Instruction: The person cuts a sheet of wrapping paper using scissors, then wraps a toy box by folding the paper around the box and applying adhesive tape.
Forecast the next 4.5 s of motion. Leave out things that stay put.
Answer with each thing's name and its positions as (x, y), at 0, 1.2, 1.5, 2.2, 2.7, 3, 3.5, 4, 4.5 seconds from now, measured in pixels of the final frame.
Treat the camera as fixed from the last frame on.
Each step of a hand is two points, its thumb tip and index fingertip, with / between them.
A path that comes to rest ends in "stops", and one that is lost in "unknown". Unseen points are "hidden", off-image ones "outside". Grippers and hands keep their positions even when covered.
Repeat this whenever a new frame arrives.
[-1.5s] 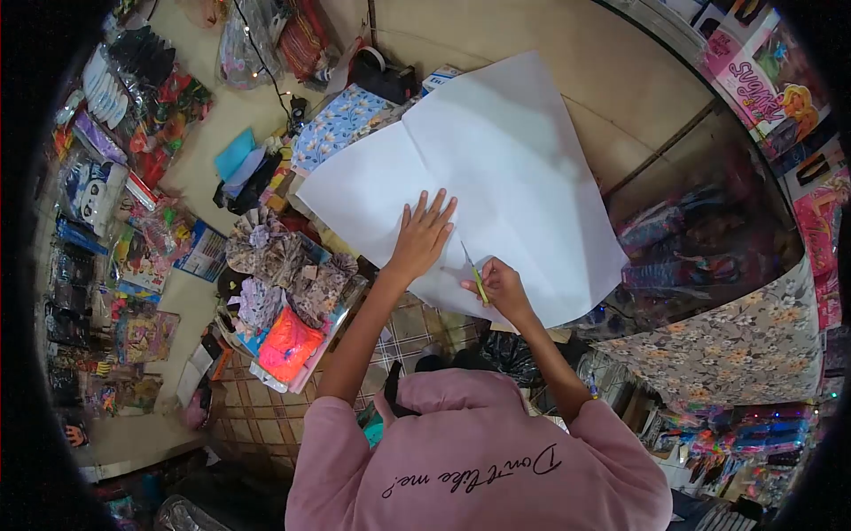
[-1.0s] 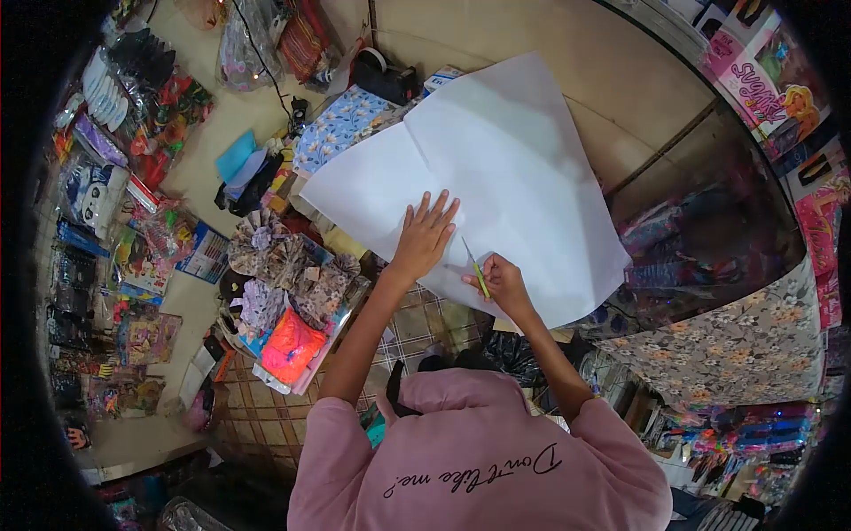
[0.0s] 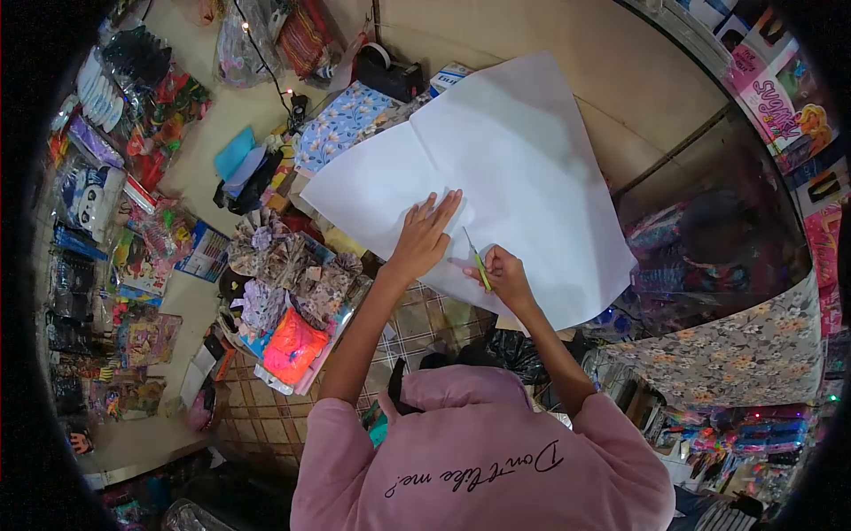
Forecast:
green-handled scissors: (479, 263) (478, 273) (477, 269) (473, 260) (467, 257) (469, 255) (463, 247) (461, 240) (453, 232)
left hand: (440, 234)/(458, 194) (436, 210)/(442, 182) unknown
right hand: (469, 270)/(492, 268) (469, 287)/(490, 283) (468, 282)/(489, 280) (462, 272)/(484, 268) (456, 268)/(478, 265) (456, 266)/(479, 264) (450, 259)/(475, 256) (446, 251)/(471, 245) (441, 240)/(465, 239)

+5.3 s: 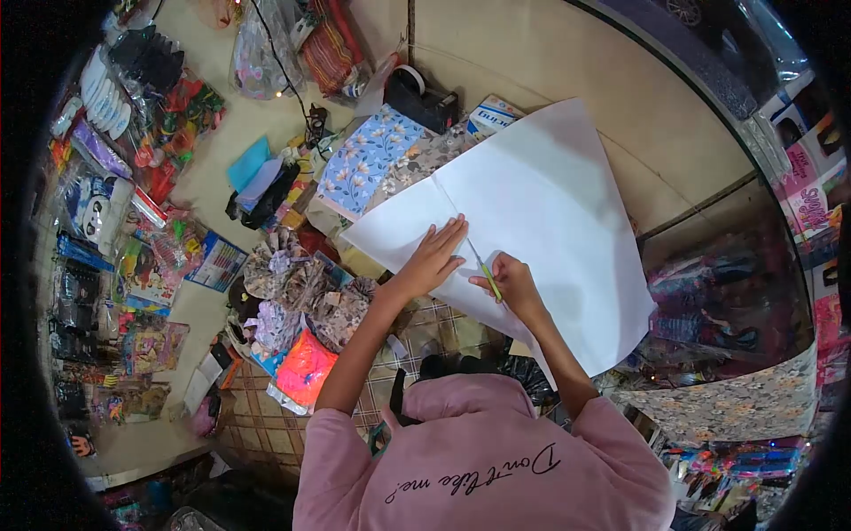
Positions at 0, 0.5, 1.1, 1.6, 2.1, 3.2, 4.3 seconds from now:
green-handled scissors: (484, 269) (483, 268) (482, 268) (480, 262) (476, 258) (467, 264) (463, 255)
left hand: (462, 262)/(466, 224) (454, 244)/(431, 199) unknown
right hand: (471, 280)/(498, 278) (470, 280)/(495, 278) (465, 280)/(494, 276) (462, 274)/(491, 264) (460, 267)/(487, 260) (455, 279)/(482, 270) (450, 266)/(476, 253)

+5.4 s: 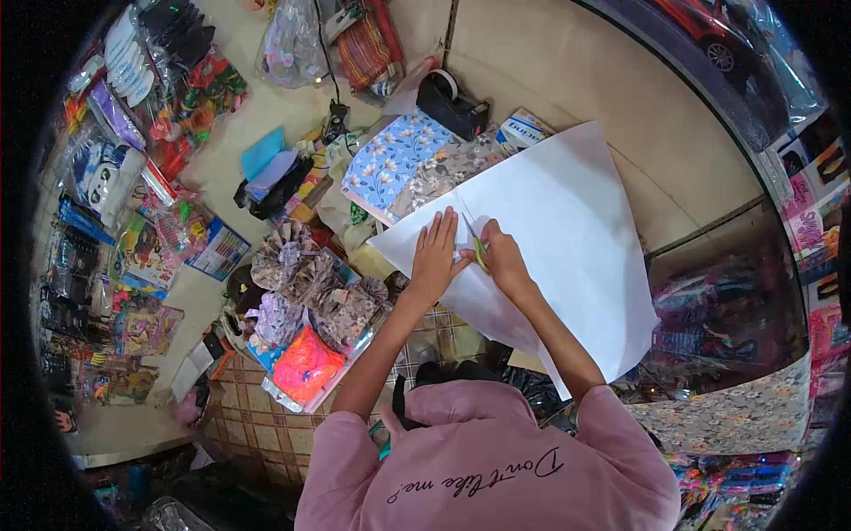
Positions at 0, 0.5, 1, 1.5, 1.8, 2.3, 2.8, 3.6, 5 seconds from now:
green-handled scissors: (479, 246) (469, 231) (466, 222) (466, 217) (473, 212) (458, 201) (442, 159) (466, 166) (466, 166)
large white-backed wrapping paper sheet: hidden (547, 240) (549, 234) (564, 228) (564, 228) (564, 228) (564, 228) (580, 244) (582, 259)
floral wrapping paper piece: hidden hidden hidden (457, 273) (463, 277) (458, 269) (456, 266) (432, 235) (375, 299)
right hand: (465, 255)/(488, 239) (450, 238)/(480, 227) (447, 229)/(476, 218) (452, 224)/(477, 221) (460, 218)/(479, 210) (469, 206)/(468, 184) (453, 157)/(449, 143) (496, 271)/(511, 233) (524, 321)/(530, 262)

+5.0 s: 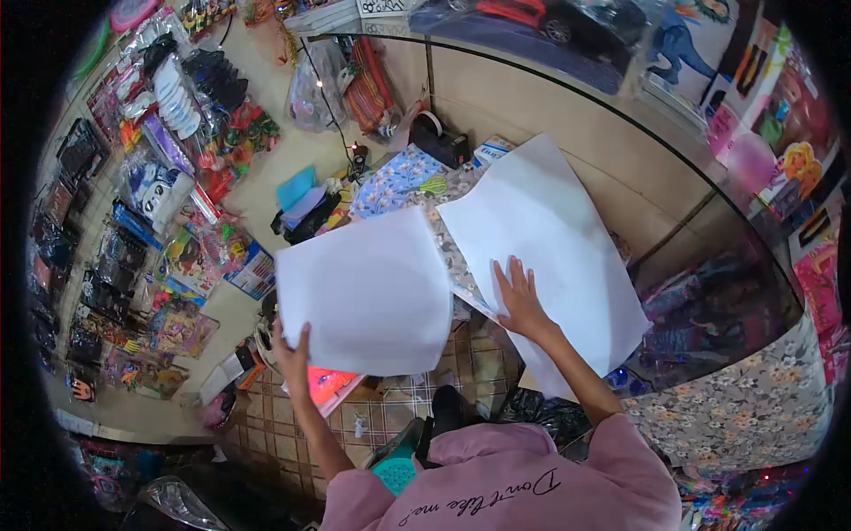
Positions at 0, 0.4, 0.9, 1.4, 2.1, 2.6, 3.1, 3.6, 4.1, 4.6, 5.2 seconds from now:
large white-backed wrapping paper sheet: (548, 259) (513, 274) (513, 273) (503, 271) (507, 269) (507, 269) (513, 284) (517, 262) (589, 240) stops
floral wrapping paper piece: (366, 292) (345, 324) (409, 361) (456, 367) (425, 291) (424, 274) (438, 303) (391, 285) (321, 274) (348, 286) (382, 301)
Racing toy car box: (493, 151) (493, 151) (493, 151) (515, 172) (513, 161) (502, 228) (506, 235) (531, 207) stops
left hand: (306, 326)/(283, 310) (306, 360)/(306, 338) (364, 335)/(357, 318) (416, 314)/(416, 315) (457, 305)/(439, 280) (462, 303)/(447, 279) (435, 301)/(430, 277) (366, 294)/(363, 262) (335, 344)/(314, 310) (316, 357)/(309, 327) (351, 307)/(383, 275)
right hand: (498, 319)/(496, 263) (477, 345)/(451, 306) (474, 321)/(475, 282) (510, 217)/(516, 189) (522, 194)/(553, 154) (517, 256)/(544, 222) (546, 279)/(557, 257) (568, 246)/(574, 230) (458, 295)/(457, 265) (443, 314)/(420, 299) (428, 280)/(402, 276)

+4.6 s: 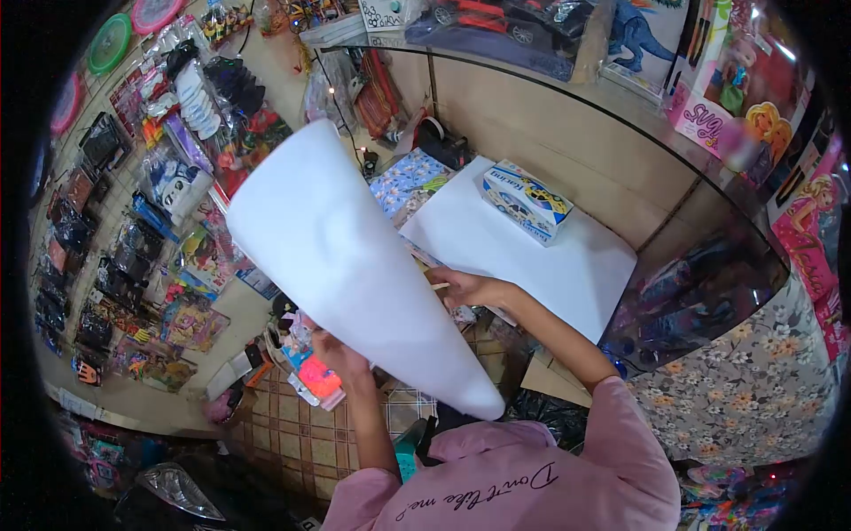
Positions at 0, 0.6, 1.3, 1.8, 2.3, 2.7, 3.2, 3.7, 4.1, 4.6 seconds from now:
floral wrapping paper piece: (352, 265) (382, 278) (445, 244) (443, 240) (458, 228) (456, 229) (471, 233) (474, 235) (481, 229) (506, 230)
Racing toy car box: (525, 202) (525, 202) (522, 189) (522, 160) (482, 208) (483, 208) (483, 201) (484, 206) (479, 205) (479, 215)
left hand: (320, 329)/(316, 302) (353, 279)/(384, 252) (363, 263)/(370, 252) (382, 265)/(380, 248) (436, 268)/(426, 253) (442, 286)/(442, 268) (374, 249)/(384, 246) (377, 238)/(384, 244) (393, 228)/(405, 225) (442, 235)/(453, 223)
right hand: (438, 293)/(419, 282) (425, 261)/(402, 261) (497, 189)/(503, 159) (526, 190)/(539, 147) (512, 221)/(481, 189) (502, 212)/(469, 203) (470, 250)/(473, 211) (471, 258)/(469, 217) (467, 258)/(464, 218) (461, 259)/(476, 213)

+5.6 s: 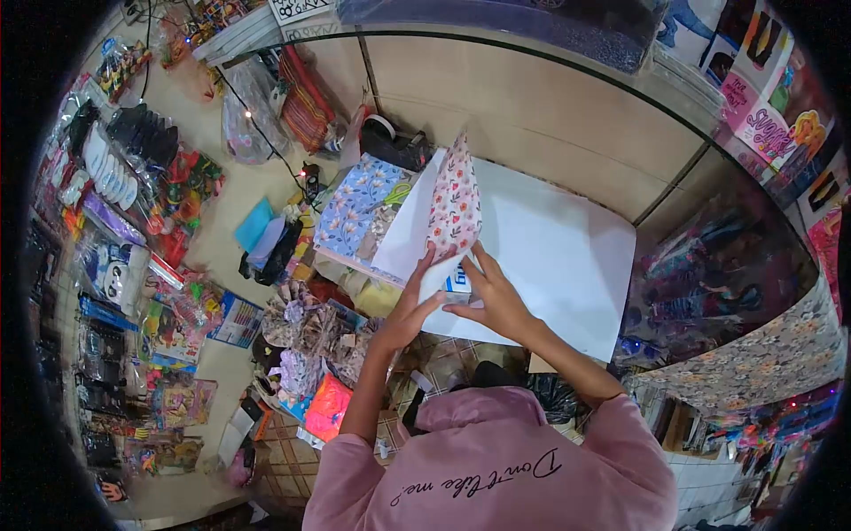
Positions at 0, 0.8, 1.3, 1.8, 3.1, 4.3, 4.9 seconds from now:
floral wrapping paper piece: (512, 259) (496, 264) (477, 281) (477, 283) (482, 284) (480, 279) (477, 271)
Racing toy car box: (459, 276) (460, 223) (437, 258) (448, 251) (456, 237) (469, 230) (466, 232)
left hand: (444, 294)/(442, 259) (432, 304)/(462, 279) (370, 278)/(366, 267) (348, 274)/(346, 266) (456, 262)/(451, 214) (449, 243)/(432, 203) (450, 241)/(430, 206)
right hand: (451, 308)/(462, 251) (488, 221)/(441, 206) (483, 238)/(454, 210) (483, 223)/(446, 236) (485, 243)/(453, 242) (513, 351)/(476, 337) (472, 285)/(475, 273)

